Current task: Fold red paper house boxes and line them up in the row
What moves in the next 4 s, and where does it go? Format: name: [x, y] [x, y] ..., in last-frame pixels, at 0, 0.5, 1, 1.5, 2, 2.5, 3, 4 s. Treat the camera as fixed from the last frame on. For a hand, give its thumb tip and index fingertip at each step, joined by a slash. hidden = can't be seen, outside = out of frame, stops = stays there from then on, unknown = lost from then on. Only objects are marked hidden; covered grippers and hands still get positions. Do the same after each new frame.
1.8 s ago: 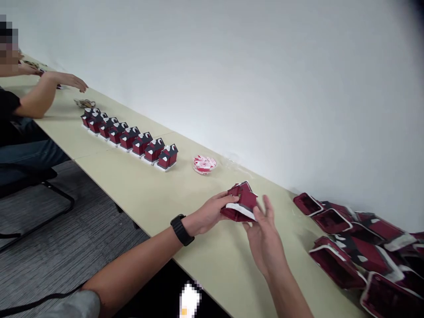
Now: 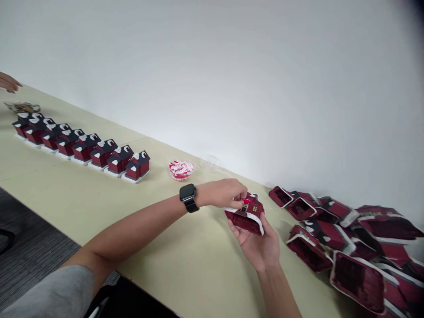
red paper house with snowy roof: [246, 215] [247, 215] [244, 215] [226, 225] [203, 211] [150, 176] [153, 176] [104, 156]
red paper house with snowy roof: [103, 154] [103, 154] [103, 154] [103, 154] [103, 154] [103, 154] [103, 154] [57, 143]
red paper house with snowy roof: [86, 148] [86, 148] [86, 148] [86, 148] [86, 148] [86, 148] [86, 148] [40, 138]
red paper house with snowy roof: [70, 143] [70, 143] [70, 143] [70, 143] [70, 143] [70, 143] [70, 143] [21, 133]
red paper house with snowy roof: [54, 138] [54, 138] [54, 138] [54, 138] [54, 138] [54, 138] [54, 138] [2, 127]
red paper house with snowy roof: [38, 132] [38, 132] [38, 132] [38, 132] [38, 132] [38, 132] [38, 132] outside
left hand: [243, 206]/[241, 205] [248, 200]/[244, 203] [250, 193]/[246, 190] [250, 183]/[242, 212] [217, 207]/[214, 191] [160, 176]/[168, 163] [163, 170]/[168, 163] [115, 155]/[119, 145]
right hand: [259, 210]/[247, 201] [262, 210]/[248, 201] [260, 213]/[245, 202] [233, 224]/[226, 211] [223, 224]/[231, 201] [226, 221]/[225, 204] [220, 220]/[221, 206] [217, 223]/[219, 209]

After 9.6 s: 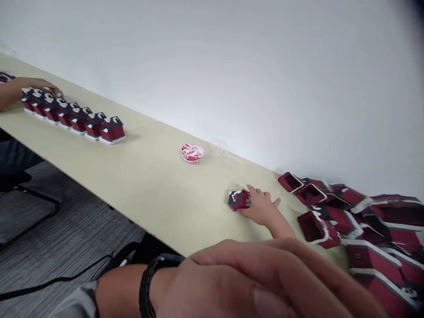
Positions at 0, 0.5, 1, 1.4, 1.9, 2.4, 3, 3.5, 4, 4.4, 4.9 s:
red paper house with snowy roof: [239, 200] [243, 188] [237, 194] [239, 200] [238, 201] [242, 187] [239, 185] [238, 185] [238, 185] [235, 188] [229, 190]
small red and white striped awning: hidden hidden hidden hidden [222, 168] [230, 181] [231, 179] [232, 183] [231, 182] [229, 185] [224, 189]
right hand: [237, 209]/[246, 189] [234, 189]/[253, 182] [229, 192]/[245, 186] [231, 196]/[252, 177] [234, 203]/[244, 187] [234, 188]/[246, 187] [235, 188]/[248, 184] [233, 188]/[246, 184] [234, 189]/[247, 183] [232, 191]/[243, 183] [225, 192]/[234, 184]

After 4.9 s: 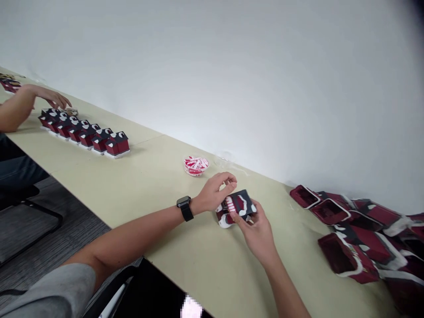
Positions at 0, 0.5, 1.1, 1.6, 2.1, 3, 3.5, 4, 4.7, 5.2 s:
red paper house with snowy roof: [236, 208] [226, 216] [209, 215] [136, 165] [124, 153] [124, 146] stops
red paper house with snowy roof: hidden hidden hidden hidden hidden [350, 258] [320, 228] [300, 207] [268, 211] [262, 211]
left hand: [236, 186]/[235, 192] [232, 186]/[236, 204] [215, 217]/[213, 197] [150, 164]/[156, 152] [131, 152]/[138, 146] [168, 151]/[173, 142] unknown
right hand: [232, 210]/[241, 200] [220, 218]/[230, 201] [213, 224]/[224, 202] [224, 216]/[229, 203] [225, 216]/[231, 203] [229, 213]/[232, 201] [297, 217]/[335, 204] [313, 216]/[339, 208] [257, 201]/[273, 201] [252, 202]/[269, 199]

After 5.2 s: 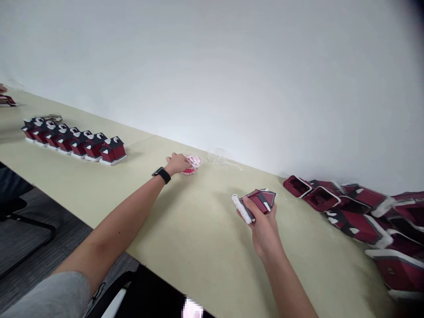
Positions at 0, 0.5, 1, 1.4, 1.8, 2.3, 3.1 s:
red paper house with snowy roof: [255, 205] [240, 207] [239, 210] [241, 211] [222, 222] [219, 227] [138, 162]
small red and white striped awning: hidden [231, 185] [238, 194] [240, 196] [217, 211] hidden hidden
left hand: [193, 167]/[188, 168] [234, 191]/[232, 185] [242, 195]/[235, 196] [236, 193]/[237, 199] [234, 179]/[240, 201] [232, 184]/[231, 204] [143, 161]/[144, 143]
right hand: [244, 197]/[262, 192] [247, 202]/[237, 194] [247, 203]/[237, 194] [249, 205]/[240, 195] [221, 224]/[216, 211] [213, 226]/[215, 205] [221, 210]/[238, 187]

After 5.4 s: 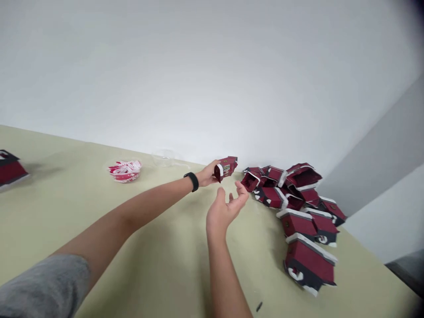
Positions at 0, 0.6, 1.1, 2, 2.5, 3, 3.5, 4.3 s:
red paper house with snowy roof: [226, 168] [192, 191] [190, 193] [187, 194] [190, 192] [191, 191] [190, 191] [162, 205]
small red and white striped awning: hidden hidden hidden [175, 188] [175, 184] [181, 186] [180, 188] [161, 204]
left hand: [222, 163]/[225, 171] [131, 164]/[138, 159] [136, 173]/[140, 172] [179, 192]/[178, 196] [179, 186]/[179, 189] [186, 186]/[183, 181] [184, 190]/[180, 183] [171, 170]/[169, 186]
right hand: [223, 188]/[236, 184] [187, 190]/[193, 188] [186, 191]/[192, 189] [179, 192]/[191, 188] [182, 191]/[195, 188] [183, 191]/[198, 189] [179, 194]/[197, 193] [157, 203]/[168, 198]

